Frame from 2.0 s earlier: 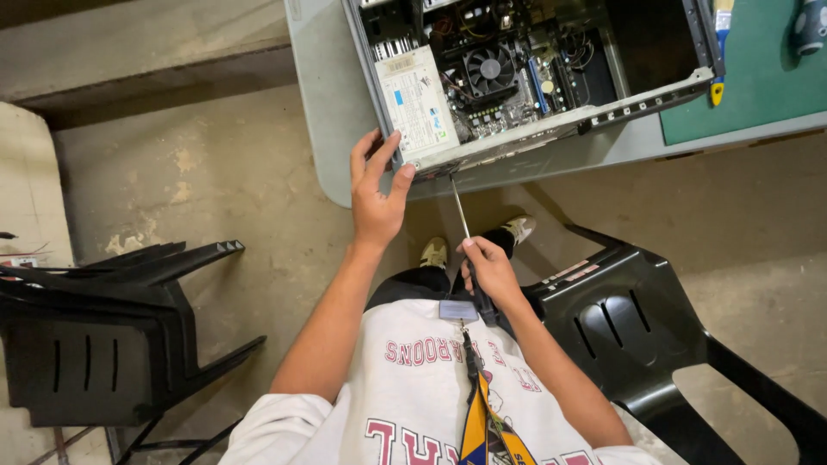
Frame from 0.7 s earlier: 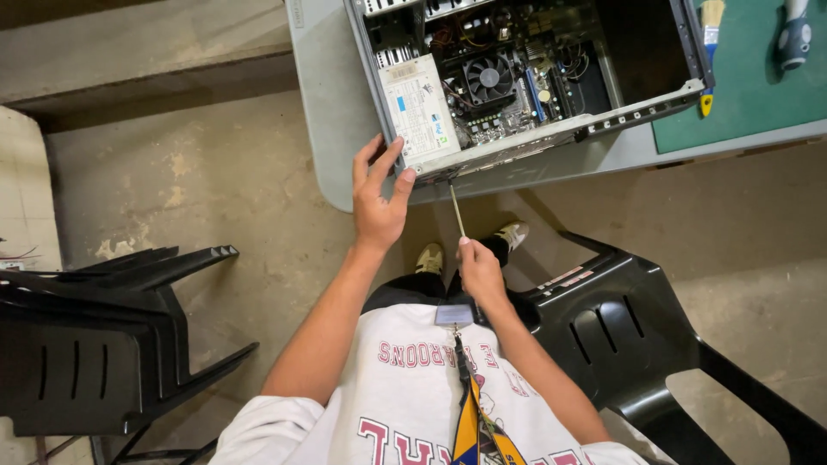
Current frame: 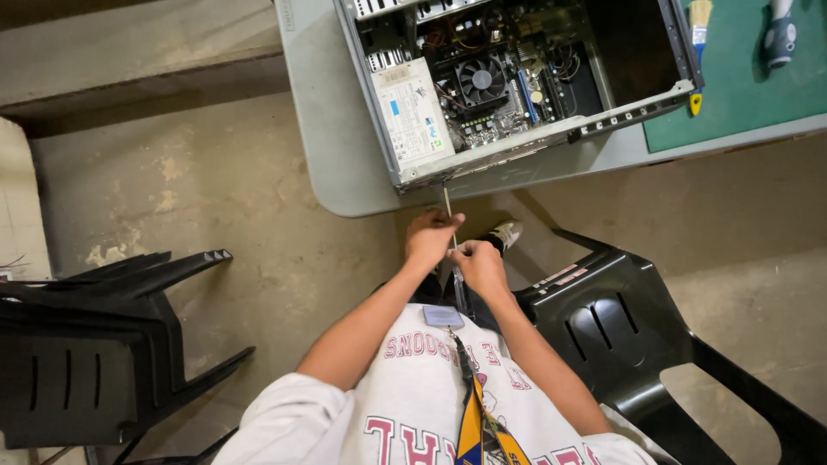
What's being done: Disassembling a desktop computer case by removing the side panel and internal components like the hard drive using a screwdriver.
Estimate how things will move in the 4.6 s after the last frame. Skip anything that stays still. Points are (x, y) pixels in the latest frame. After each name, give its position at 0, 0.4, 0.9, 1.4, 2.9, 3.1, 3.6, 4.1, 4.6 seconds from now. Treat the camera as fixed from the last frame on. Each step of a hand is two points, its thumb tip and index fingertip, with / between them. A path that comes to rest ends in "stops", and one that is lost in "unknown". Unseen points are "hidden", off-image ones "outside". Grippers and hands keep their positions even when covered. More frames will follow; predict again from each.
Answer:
left hand: (467, 216)/(452, 223) (466, 216)/(464, 218) (466, 212)/(464, 219) (467, 219)/(458, 226) (464, 219)/(462, 219) (465, 214)/(467, 214) (447, 194)/(439, 190) (444, 192)/(446, 196) (412, 213)/(423, 217)
right hand: (450, 250)/(461, 265) (469, 249)/(464, 249) (471, 262)/(459, 257) (457, 294)/(484, 278) (461, 238)/(458, 245) (459, 240)/(453, 243) (453, 244)/(461, 247) (455, 252)/(463, 255) (438, 256)/(434, 254)

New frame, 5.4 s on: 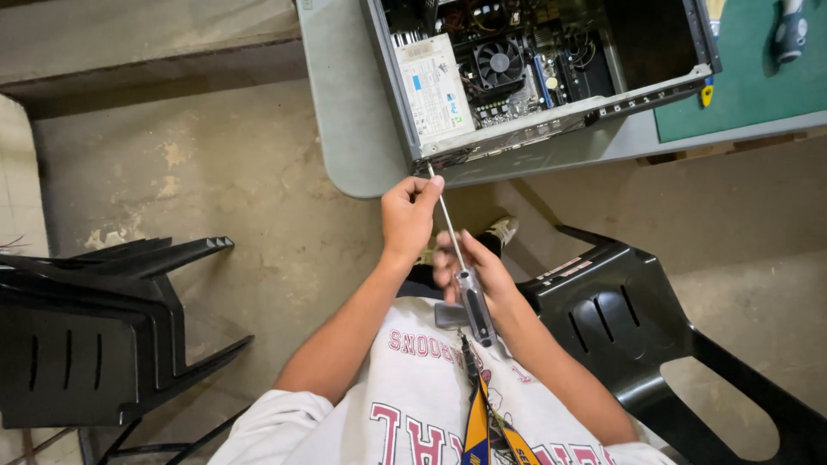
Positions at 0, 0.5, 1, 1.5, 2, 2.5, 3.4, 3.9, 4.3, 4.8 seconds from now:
left hand: (438, 179)/(438, 192) (434, 185)/(433, 200) (438, 184)/(445, 197) (443, 188)/(439, 208) (450, 188)/(445, 214) (437, 181)/(428, 206) (410, 34)/(397, 71) stops
right hand: (462, 233)/(436, 241) (442, 281)/(443, 266) (462, 243)/(442, 251) (438, 244)/(441, 249) (433, 241)/(445, 249) (436, 237)/(455, 245) (436, 242)/(424, 242) (436, 237)/(425, 239) (438, 237)/(427, 239) (438, 243)/(450, 245)

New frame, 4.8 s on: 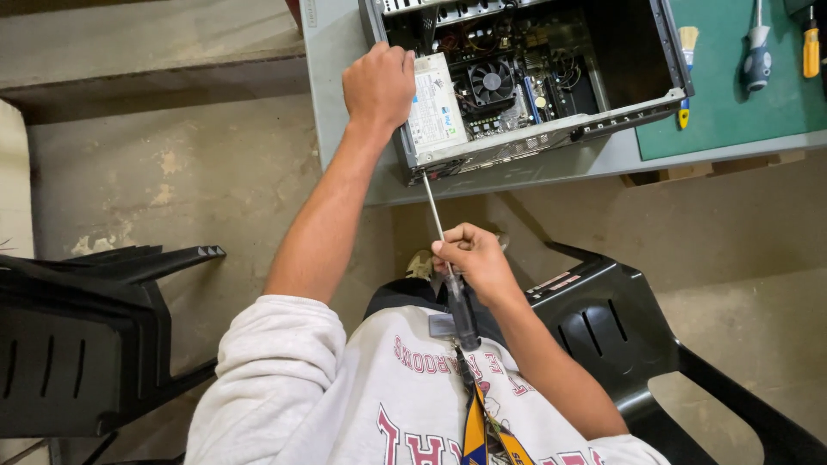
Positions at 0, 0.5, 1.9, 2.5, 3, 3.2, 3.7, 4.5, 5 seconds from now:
long screwdriver with dark translucent handle: (447, 261) (444, 260) (446, 258) (448, 251) (445, 248) (441, 245) (461, 250) (671, 168) (781, 126)
left hand: (410, 51)/(400, 84) (410, 51)/(401, 83) (410, 52)/(403, 80) (410, 53)/(402, 81) (410, 54)/(402, 78) (408, 54)/(402, 77) (409, 59)/(401, 82) (591, 148)/(600, 168) outside
right hand: (434, 244)/(445, 247) (429, 229)/(444, 239) (426, 170)/(431, 180) (428, 171)/(432, 182) (427, 172)/(425, 183) (429, 171)/(422, 180) (455, 191)/(453, 203) (606, 172)/(598, 165) (767, 57)/(754, 67)

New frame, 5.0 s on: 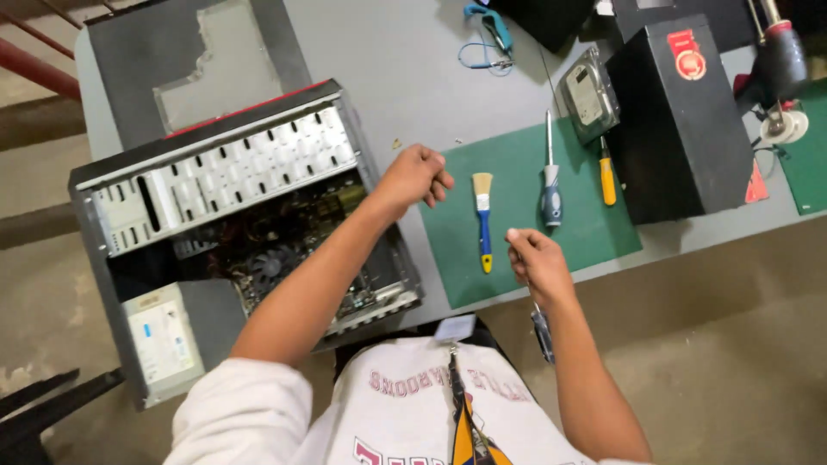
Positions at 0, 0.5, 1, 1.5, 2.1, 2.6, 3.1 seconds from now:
long screwdriver with dark translucent handle: (532, 300) (513, 265) (517, 262) (520, 264) (520, 258) (522, 249) (525, 241)
left hand: (443, 162)/(442, 160) (437, 142)/(442, 139) (436, 140)/(438, 137) (422, 134)/(428, 130) (418, 143)/(421, 143) (430, 112)/(426, 115) (287, 202)/(284, 198)
right hand: (511, 232)/(507, 237) (501, 198)/(502, 200) (497, 200)/(497, 203) (500, 198)/(500, 202) (504, 197)/(504, 190) (506, 188)/(510, 173) (504, 188)/(517, 169)

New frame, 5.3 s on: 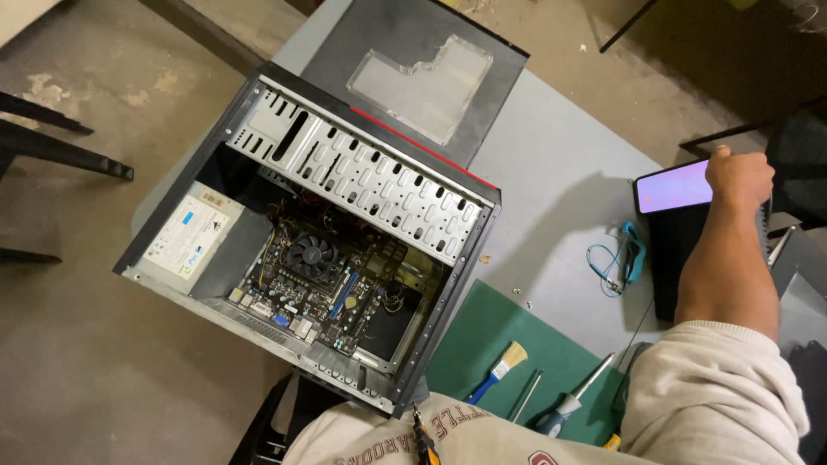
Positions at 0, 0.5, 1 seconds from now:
right hand: (724, 148)/(745, 167) (722, 145)/(747, 166) (691, 201)/(718, 143)

